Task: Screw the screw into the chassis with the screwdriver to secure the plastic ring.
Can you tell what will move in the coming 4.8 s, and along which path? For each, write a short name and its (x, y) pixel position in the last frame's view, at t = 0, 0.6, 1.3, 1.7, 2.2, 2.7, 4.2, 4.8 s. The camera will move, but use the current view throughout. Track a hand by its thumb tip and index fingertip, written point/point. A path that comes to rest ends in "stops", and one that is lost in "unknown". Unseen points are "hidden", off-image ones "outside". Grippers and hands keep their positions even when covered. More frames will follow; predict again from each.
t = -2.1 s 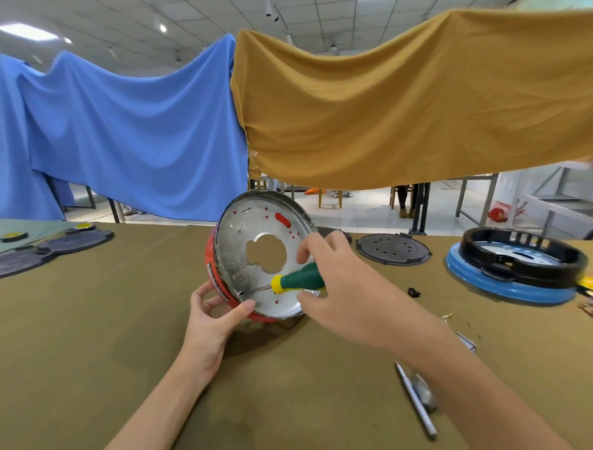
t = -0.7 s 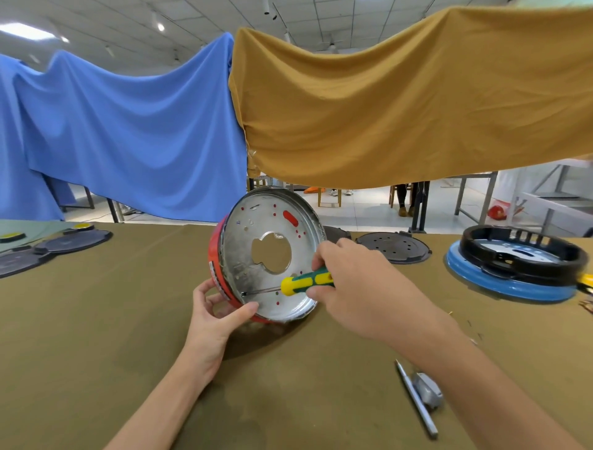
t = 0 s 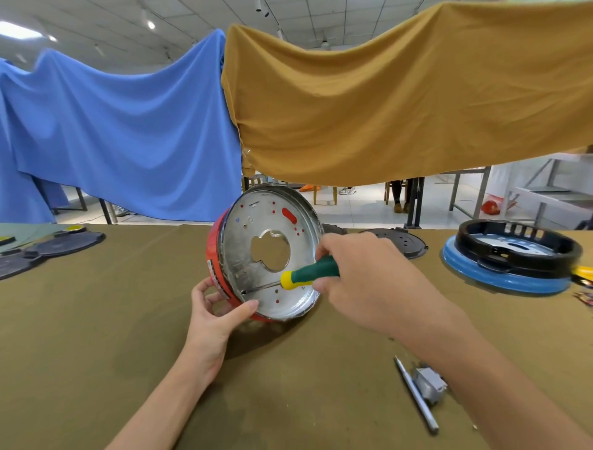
green and yellow screwdriver: (297, 277) (290, 270) (290, 276) (288, 281) (288, 285) (287, 286) (291, 285) (292, 291)
right hand: (307, 273)/(319, 268) (295, 266)/(301, 253) (290, 266)/(307, 264) (290, 282)/(301, 268) (290, 256)/(321, 286) (286, 260)/(325, 288) (290, 268)/(320, 289) (294, 281)/(326, 287)

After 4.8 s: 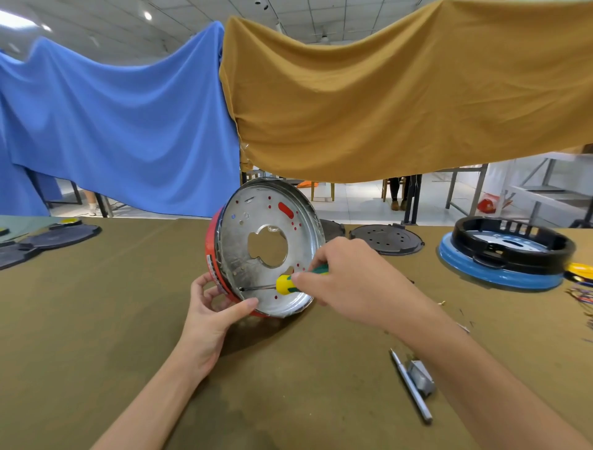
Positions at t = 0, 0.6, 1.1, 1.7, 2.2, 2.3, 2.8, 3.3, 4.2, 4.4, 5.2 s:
round metal chassis with red plastic ring: (264, 248) (265, 247) (262, 242) (237, 233) (293, 277) (308, 304) (300, 328) (305, 321) (293, 265) (298, 263) (306, 259)
green and yellow screwdriver: (290, 283) (293, 283) (295, 277) (373, 204) (381, 204) (381, 217) (360, 264) (385, 263) (390, 261) (402, 258) (424, 256)
left hand: (254, 308)/(225, 273) (258, 310)/(226, 274) (258, 302)/(223, 269) (211, 271)/(203, 269) (229, 275)/(249, 295) (239, 280)/(259, 302) (238, 292)/(252, 293) (243, 294)/(251, 275) (232, 277)/(229, 253) (238, 279)/(233, 250) (249, 289)/(253, 263)
right hand: (292, 273)/(323, 280) (291, 283)/(323, 285) (302, 266)/(324, 277) (374, 204)/(366, 222) (368, 213)/(373, 230) (363, 241)/(374, 241) (358, 297)/(364, 282) (373, 291)/(385, 290) (357, 292)/(371, 281) (369, 289)/(381, 284) (382, 275)/(391, 273)

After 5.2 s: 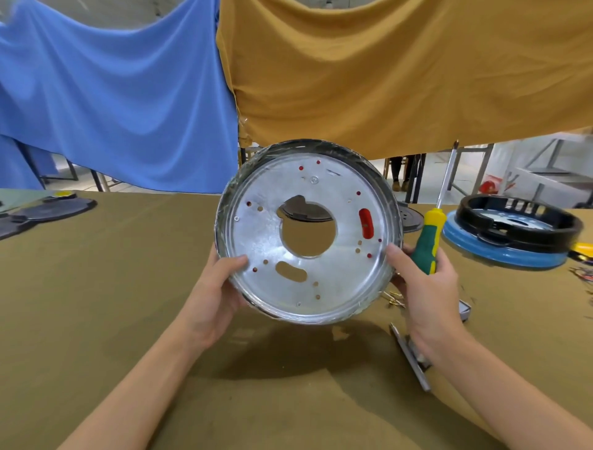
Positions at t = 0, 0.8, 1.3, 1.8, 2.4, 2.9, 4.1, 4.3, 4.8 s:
round metal chassis with red plastic ring: (308, 232) (302, 235) (297, 233) (297, 234) (301, 244) (292, 291) (283, 298) stops
green and yellow screwdriver: (431, 229) (437, 225) (430, 224) (436, 228) (425, 235) (402, 250) (386, 263) (386, 265) (418, 256)
left hand: (248, 261)/(252, 236) (233, 266)/(254, 246) (230, 279)/(253, 252) (229, 281)/(252, 253) (236, 277)/(257, 256) (228, 268)/(237, 294) (346, 334)/(347, 297) (344, 339)/(350, 305) (351, 340)/(349, 310)
right hand: (386, 248)/(395, 247) (391, 243)/(398, 239) (383, 248)/(391, 232) (382, 251)/(397, 242) (380, 256)/(387, 247) (369, 272)/(373, 270) (364, 297)/(369, 285) (364, 299)/(366, 285) (400, 285)/(417, 288)

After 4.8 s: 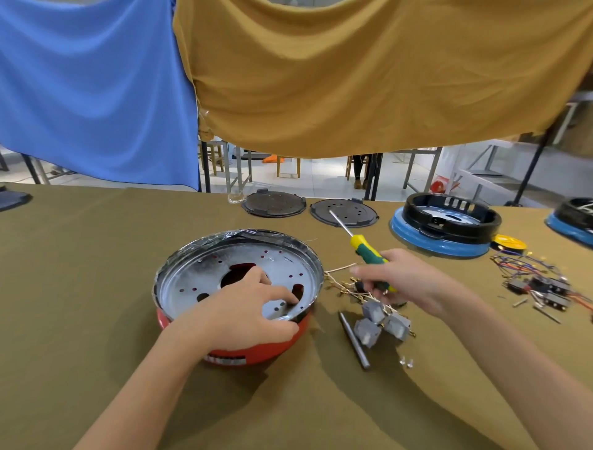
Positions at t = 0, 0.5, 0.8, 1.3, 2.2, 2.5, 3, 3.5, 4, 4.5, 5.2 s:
round metal chassis with red plastic ring: (239, 293) (239, 292) (238, 291) (234, 252) (236, 248) (237, 248) (237, 249) (238, 249) (240, 249) (234, 250) (224, 271)
green and yellow screwdriver: (363, 248) (376, 303) (381, 293) (387, 241) (292, 247) (284, 254) (281, 253) (282, 253) (284, 250) (273, 247) (252, 250)
left hand: (299, 325)/(301, 299) (311, 316)/(297, 281) (279, 300)/(255, 293) (284, 277)/(260, 260) (285, 275)/(264, 253) (284, 275)/(260, 260) (283, 273)/(261, 258) (282, 277)/(262, 260) (281, 277)/(265, 253) (267, 278)/(254, 265) (261, 278)/(235, 299)
right hand: (348, 274)/(362, 276) (407, 360)/(396, 327) (407, 332)/(401, 318) (368, 296)/(375, 277) (299, 275)/(306, 262) (293, 281)/(298, 257) (295, 280)/(293, 257) (293, 281)/(291, 257) (297, 283)/(291, 267) (292, 281)/(289, 259) (281, 276)/(273, 262)

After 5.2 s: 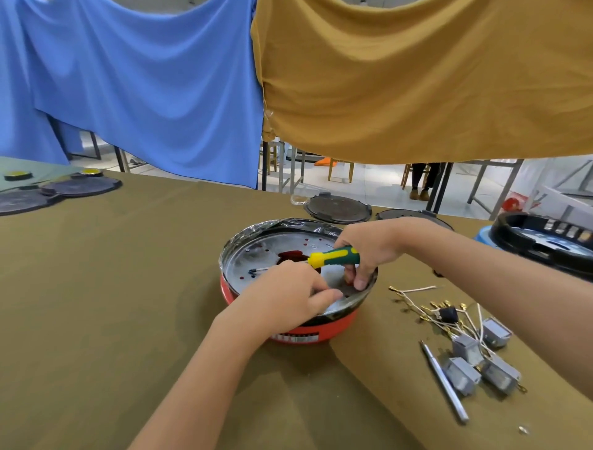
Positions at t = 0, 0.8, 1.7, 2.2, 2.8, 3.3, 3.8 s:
green and yellow screwdriver: (325, 258) (405, 236) (394, 270) (397, 281) (394, 282) (396, 286) (417, 258)
left hand: (339, 291)/(308, 309) (365, 308)/(357, 277) (356, 281)/(367, 277) (349, 279)/(371, 289) (342, 270)/(356, 291) (351, 292)/(361, 310) (347, 318)/(358, 314)
right hand: (355, 290)/(347, 274) (381, 268)/(395, 270) (357, 282)/(358, 279) (356, 284)/(348, 278) (352, 289)/(360, 289) (352, 299)/(351, 292) (376, 285)/(386, 285)

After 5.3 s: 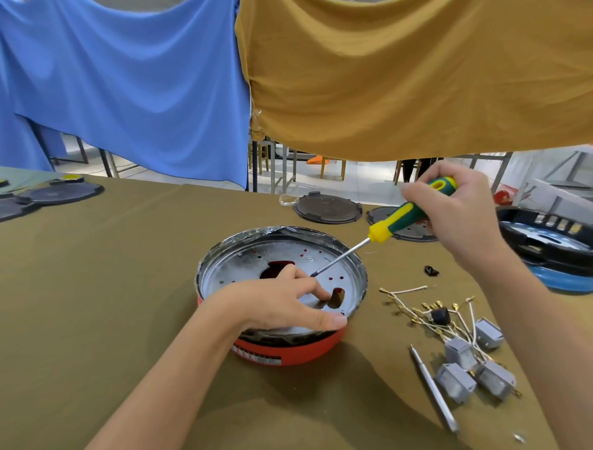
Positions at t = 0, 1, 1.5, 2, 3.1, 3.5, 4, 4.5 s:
green and yellow screwdriver: (389, 226) (409, 239) (378, 227) (371, 229) stops
right hand: (403, 187)/(415, 196) (412, 199)/(425, 203) (356, 194)/(377, 173) (362, 161)/(356, 172) (352, 161)/(373, 182) (358, 160)/(372, 174) (349, 158)/(374, 174) (359, 160)/(383, 176)

